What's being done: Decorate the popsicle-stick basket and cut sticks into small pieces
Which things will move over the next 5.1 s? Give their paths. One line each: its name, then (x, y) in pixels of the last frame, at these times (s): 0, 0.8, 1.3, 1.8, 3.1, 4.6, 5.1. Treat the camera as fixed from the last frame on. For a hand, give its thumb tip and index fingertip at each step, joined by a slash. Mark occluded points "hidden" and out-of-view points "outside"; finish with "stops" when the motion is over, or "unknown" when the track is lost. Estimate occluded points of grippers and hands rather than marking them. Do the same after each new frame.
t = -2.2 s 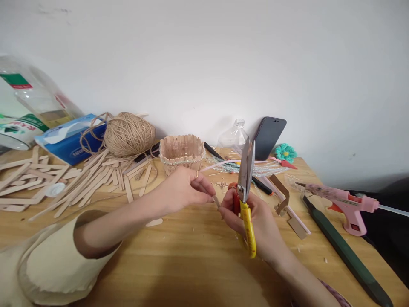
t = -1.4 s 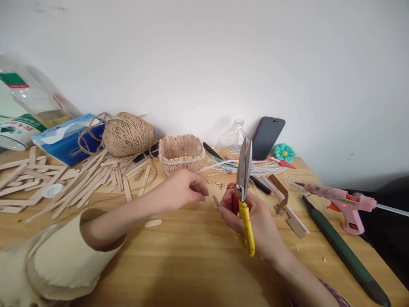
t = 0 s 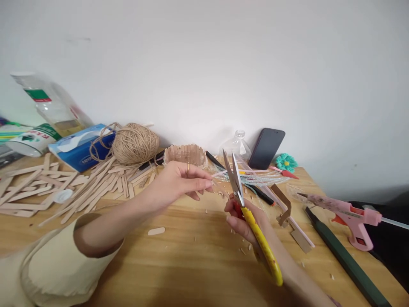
scissors with red and yellow handles: (243, 207) (232, 212) (232, 212) (233, 214) (231, 216) (290, 198) (286, 199)
left hand: (214, 183)/(213, 184) (212, 179)/(211, 181) (214, 181)/(214, 184) (214, 182)/(213, 184) (209, 184)/(211, 186) (198, 226)/(198, 225) (189, 240)/(189, 243)
right hand: (221, 215)/(228, 215) (215, 224)/(225, 230) (216, 222)/(227, 228) (214, 222)/(230, 230) (214, 222)/(236, 233) (260, 203)/(267, 198) (264, 204)/(270, 208)

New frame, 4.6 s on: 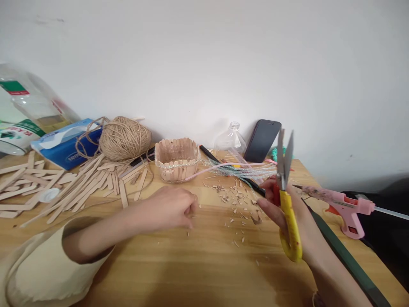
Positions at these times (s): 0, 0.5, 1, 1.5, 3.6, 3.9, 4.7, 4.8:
scissors with red and yellow handles: (283, 189) (280, 190) (296, 187) (307, 188) (325, 181) (326, 182) (330, 181) (331, 181)
left hand: (191, 220)/(192, 219) (182, 235)/(181, 238) (202, 223)/(212, 237) (239, 244)/(251, 237) (225, 192)/(232, 188) (230, 192)/(234, 197) (234, 193)/(240, 199) (236, 193)/(237, 199)
right hand: (253, 196)/(261, 191) (257, 196)/(264, 200) (282, 192)/(264, 195) (295, 194)/(270, 197) (334, 192)/(292, 201) (331, 188)/(294, 202) (332, 186)/(293, 196) (332, 187)/(294, 196)

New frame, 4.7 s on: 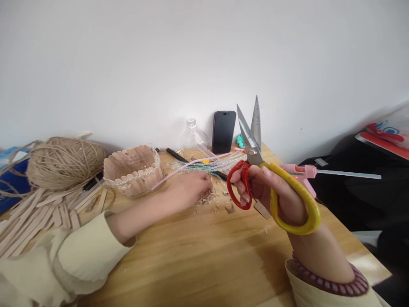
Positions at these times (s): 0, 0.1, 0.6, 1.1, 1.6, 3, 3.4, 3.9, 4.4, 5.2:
scissors with red and yellow handles: (256, 161) (257, 161) (257, 162) (258, 160) (214, 177) (204, 187) (203, 190) (183, 212) stops
short popsicle-stick piece: (114, 254) (114, 254) (114, 254) (114, 254) (97, 259) (104, 206) (95, 217) (92, 246) (91, 210) (21, 215)
left hand: (203, 189)/(210, 193) (205, 188)/(208, 193) (201, 185)/(209, 183) (168, 200)/(175, 203) (111, 247)/(114, 248) (130, 197)/(132, 197) (127, 200)/(131, 202) (123, 211)/(133, 209) (117, 188)/(120, 188) (107, 194)/(115, 183)
right hand: (260, 165)/(239, 181) (259, 166)/(239, 181) (257, 167)/(239, 181) (260, 164)/(240, 181) (219, 182)/(210, 189) (213, 199)/(218, 188) (215, 197)/(222, 191) (142, 221)/(151, 222) (144, 192)/(147, 194) (138, 187)/(134, 192)

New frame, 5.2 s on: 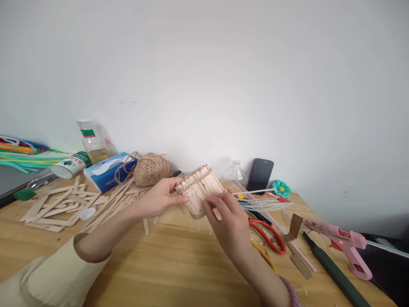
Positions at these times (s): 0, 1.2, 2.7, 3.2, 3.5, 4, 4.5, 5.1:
popsicle-stick basket: (201, 191) (200, 190) (201, 198) (199, 198) (200, 202) (201, 208) (194, 206) (191, 202)
short popsicle-stick piece: (203, 197) (202, 203) (205, 206) (202, 207) (202, 211) (207, 208) (227, 200) (221, 209)
left hand: (193, 200)/(194, 194) (194, 197)/(192, 192) (194, 205)/(194, 199) (194, 205)/(191, 199) (192, 209)/(193, 202) (188, 219)/(196, 205) (181, 214)/(188, 203) (176, 208)/(185, 201)
right hand: (208, 201)/(204, 204) (208, 205)/(206, 211) (201, 213)/(205, 205) (208, 212)/(202, 202) (205, 211)/(202, 204) (213, 206)/(216, 213) (233, 199)/(231, 203) (225, 206)/(222, 211)

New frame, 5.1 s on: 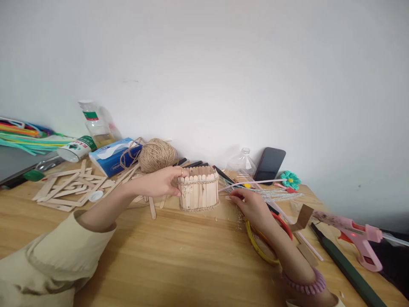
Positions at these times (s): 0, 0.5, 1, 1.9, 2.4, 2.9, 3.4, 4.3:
popsicle-stick basket: (199, 188) (200, 191) (197, 203) (200, 210) (201, 175) (197, 177) stops
left hand: (184, 194)/(192, 187) (184, 195)/(193, 187) (177, 202)/(190, 195) (184, 214)/(197, 201) (188, 186)/(188, 179) (180, 185)/(193, 173) (171, 164)/(174, 168) unknown
right hand: (233, 195)/(229, 199) (231, 198)/(224, 200) (228, 192)/(223, 188) (210, 210)/(213, 188) (240, 181)/(243, 174) (244, 181)/(246, 177) (238, 184)/(236, 187) (228, 191)/(226, 189)

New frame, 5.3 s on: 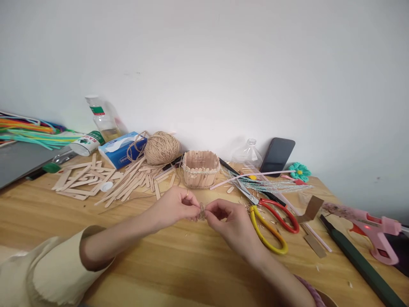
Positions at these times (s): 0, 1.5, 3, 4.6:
small scrap of jute twine: (202, 211) (228, 186) hidden hidden
left hand: (200, 213)/(200, 215) (184, 215)/(184, 221) (127, 190)/(129, 194) unknown
right hand: (206, 214)/(203, 218) (230, 187)/(230, 192) (221, 186)/(218, 186) (232, 196)/(235, 209)

